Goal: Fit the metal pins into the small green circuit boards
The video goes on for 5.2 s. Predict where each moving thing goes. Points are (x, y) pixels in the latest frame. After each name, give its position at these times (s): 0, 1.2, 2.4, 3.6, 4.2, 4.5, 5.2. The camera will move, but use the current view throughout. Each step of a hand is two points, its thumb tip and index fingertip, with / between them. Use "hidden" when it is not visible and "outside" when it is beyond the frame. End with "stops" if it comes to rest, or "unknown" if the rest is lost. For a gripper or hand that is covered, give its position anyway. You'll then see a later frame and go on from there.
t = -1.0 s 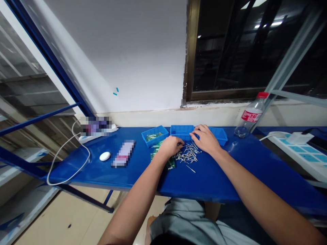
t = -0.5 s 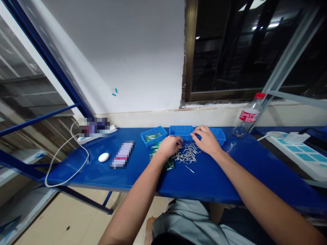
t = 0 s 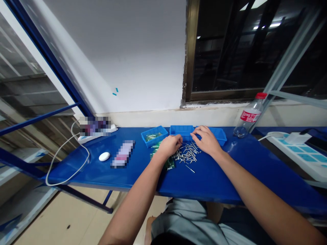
thin metal pin: hidden hidden (184, 138) (184, 137) (184, 138) (190, 136) (193, 129)
left hand: (180, 145)/(182, 144) (179, 145)/(182, 142) (182, 141)/(184, 132) (185, 138)/(182, 127) (183, 142)/(183, 130) (183, 138)/(182, 131) (184, 138)/(184, 130)
right hand: (192, 134)/(192, 136) (191, 135)/(191, 137) (188, 137)/(186, 136) (187, 139)/(186, 138) (187, 139)/(185, 139) (188, 137)/(186, 138) (191, 133)/(190, 134)

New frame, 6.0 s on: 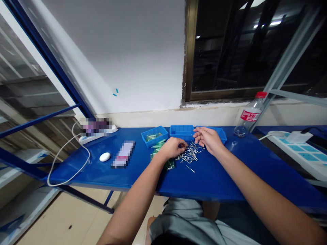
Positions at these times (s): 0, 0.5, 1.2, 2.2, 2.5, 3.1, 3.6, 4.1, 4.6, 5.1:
thin metal pin: hidden (183, 137) (185, 138) (184, 138) (185, 139) (187, 140) (185, 137) (186, 137) (193, 124) hidden
left hand: (184, 149)/(188, 147) (182, 140)/(186, 138) (184, 140)/(184, 134) (183, 140)/(182, 129) (183, 142)/(187, 130) (186, 145)/(189, 127) (185, 136)/(178, 122) (185, 137)/(182, 125) (190, 150)/(189, 143) (183, 148)/(188, 146)
right hand: (196, 128)/(195, 131) (188, 135)/(188, 135) (187, 140)/(187, 139) (187, 140)/(184, 139) (186, 140)/(185, 141) (190, 142)/(190, 142) (186, 138)/(185, 139) (186, 139)/(186, 139) (194, 129)/(192, 131) unknown

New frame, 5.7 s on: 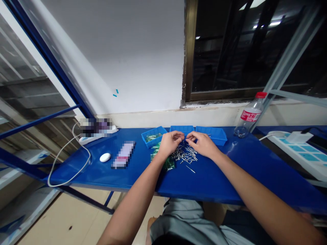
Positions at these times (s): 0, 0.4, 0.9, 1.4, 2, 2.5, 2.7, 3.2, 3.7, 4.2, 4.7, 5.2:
thin metal pin: (183, 138) (185, 138) (186, 138) (184, 138) (184, 139) (186, 141) (186, 141) (186, 138) (195, 129) hidden hidden hidden
left hand: (182, 140)/(185, 136) (185, 137)/(183, 135) (186, 137)/(187, 137) (183, 139)/(184, 136) (186, 140)/(184, 132) (184, 144)/(187, 134) (184, 144)/(188, 133) (186, 138)/(182, 127) (185, 139)/(185, 134) (189, 152)/(190, 147) (184, 148)/(186, 147) (183, 149)/(186, 147)
right hand: (188, 140)/(188, 140) (187, 142)/(188, 140) (187, 139)/(188, 138) (188, 140)/(186, 139) (187, 141)/(185, 140) (187, 142)/(187, 142) (189, 141)/(188, 143) (186, 140)/(184, 144) (190, 133)/(188, 136) (202, 129)/(198, 131) (197, 127)/(195, 132) (195, 128)/(193, 133)

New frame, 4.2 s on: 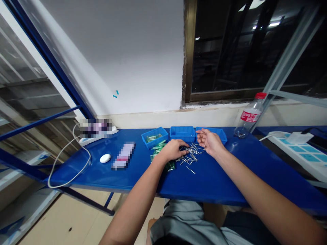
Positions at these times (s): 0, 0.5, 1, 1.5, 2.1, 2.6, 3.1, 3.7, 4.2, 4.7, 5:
left hand: (189, 153)/(190, 148) (184, 149)/(187, 147) (183, 149)/(187, 148) (181, 145)/(186, 144) (182, 139)/(184, 138) (184, 140)/(185, 136) (187, 138)/(185, 133) (183, 141)/(183, 129) stops
right hand: (202, 130)/(198, 132) (197, 128)/(195, 132) (196, 129)/(194, 133) (193, 130)/(192, 135) (188, 135)/(188, 139) (188, 139)/(187, 138) (189, 142)/(186, 137) (187, 141)/(185, 141) (187, 138)/(187, 141) (186, 142)/(187, 141) (187, 138)/(188, 138)

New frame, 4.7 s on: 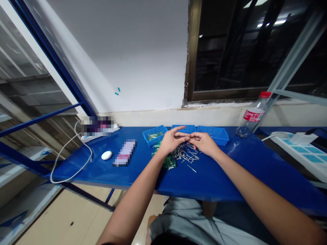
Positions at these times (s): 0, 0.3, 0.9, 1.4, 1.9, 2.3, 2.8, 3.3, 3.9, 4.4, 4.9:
left hand: (189, 139)/(186, 128) (187, 139)/(186, 127) (188, 150)/(190, 145) (183, 144)/(186, 144) (183, 143)/(186, 142) (182, 142)/(185, 141) (184, 142)/(185, 136) (186, 138)/(184, 133) (189, 137)/(187, 134) (186, 138)/(184, 130) (184, 137)/(183, 129)
right hand: (187, 140)/(188, 140) (188, 136)/(189, 137) (203, 127)/(201, 132) (195, 127)/(194, 134) (189, 141)/(187, 142) (187, 141)/(186, 141) (187, 139)/(187, 138) (189, 139)/(187, 139) (190, 138)/(187, 138) stops

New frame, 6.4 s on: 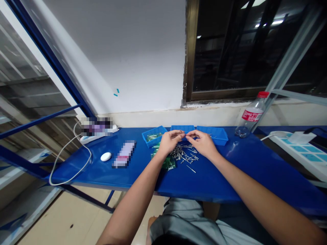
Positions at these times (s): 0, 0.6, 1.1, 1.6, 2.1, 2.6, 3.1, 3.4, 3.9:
thin metal pin: (185, 136) (186, 138) (186, 138) (185, 139) (186, 136) (199, 128) hidden hidden hidden
left hand: (185, 136)/(184, 134) (185, 138)/(187, 134) (187, 139)/(186, 133) (183, 142)/(187, 132) (184, 137)/(182, 126) (192, 147)/(191, 140) (188, 149)/(189, 146) (184, 148)/(188, 146) (183, 144)/(188, 142)
right hand: (188, 137)/(187, 136) (189, 140)/(187, 138) (188, 140)/(186, 138) (186, 140)/(186, 142) (188, 137)/(185, 138) (195, 130)/(195, 133) (197, 128)/(197, 132) (194, 129)/(194, 132) (188, 138)/(189, 138)

